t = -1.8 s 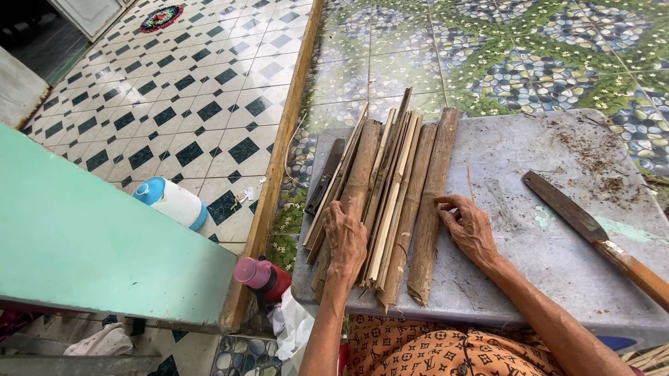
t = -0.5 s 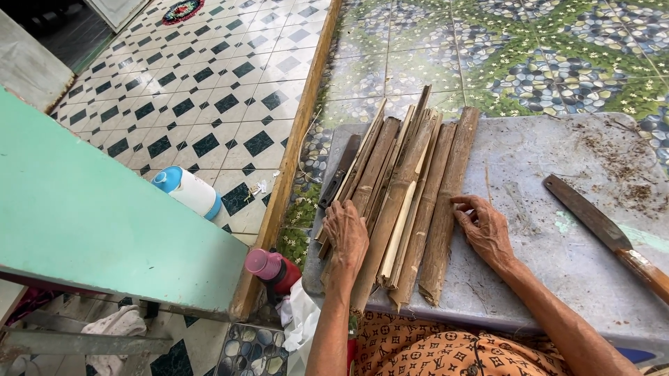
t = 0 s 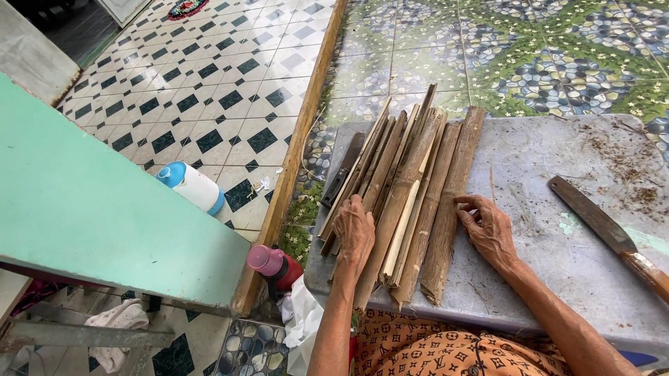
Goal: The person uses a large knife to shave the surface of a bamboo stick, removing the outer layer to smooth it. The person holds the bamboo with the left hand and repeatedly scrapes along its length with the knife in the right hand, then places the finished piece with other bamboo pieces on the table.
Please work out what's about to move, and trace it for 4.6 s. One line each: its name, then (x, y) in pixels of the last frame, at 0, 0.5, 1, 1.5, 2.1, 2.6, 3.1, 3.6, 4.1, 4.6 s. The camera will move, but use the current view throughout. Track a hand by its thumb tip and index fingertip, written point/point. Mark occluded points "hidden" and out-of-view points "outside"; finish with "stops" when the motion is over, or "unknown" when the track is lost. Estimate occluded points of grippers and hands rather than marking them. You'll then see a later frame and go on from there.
brown split bamboo stick: (369, 198) (393, 186) (427, 178) (432, 193) (490, 222) (518, 226) (478, 261) (503, 270) stops
large knife with wooden handle: (623, 249) (623, 249) (623, 249) (623, 249) (623, 249) (623, 249) (624, 247) (605, 253) (578, 270) (597, 242)
left hand: (369, 211)/(362, 205) (381, 201)/(377, 202) (414, 205)/(419, 200) (425, 206)/(430, 204) (470, 245)/(479, 243) (487, 289)/(492, 277) (467, 290)/(459, 263) (486, 310)/(476, 275) (484, 307)/(489, 284) (484, 305)/(481, 274)
right hand: (461, 210)/(457, 198) (461, 210)/(458, 198) (448, 214)/(455, 193) (448, 214)/(452, 196) (504, 200)/(498, 202) (535, 208)/(526, 204) (617, 261)/(620, 240) (607, 267)/(596, 243) (580, 285)/(570, 255) (589, 246)/(584, 225)

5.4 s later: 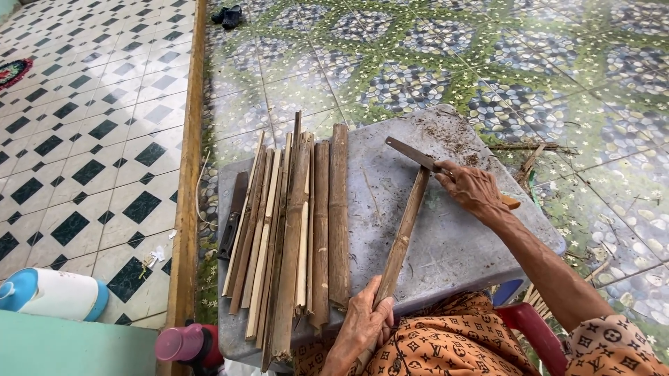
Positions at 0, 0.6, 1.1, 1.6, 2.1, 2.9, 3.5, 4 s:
large knife with wooden handle: (447, 172) (451, 172) (445, 184) (449, 180) (448, 174) (443, 173) (451, 170) (442, 193)
left hand: (394, 297)/(392, 275) (395, 296)/(382, 268) (394, 295)/(381, 266) (396, 297)/(386, 270) (395, 295)/(393, 275) (395, 293)/(395, 279) (396, 291)/(397, 281) (393, 290)/(395, 287)
right hand: (439, 174)/(439, 164) (443, 177)/(443, 167) (441, 189)/(437, 176) (448, 185)/(450, 177) (441, 179)/(442, 168) (439, 177)/(440, 167) (443, 167)/(445, 175) (437, 193)/(435, 193)

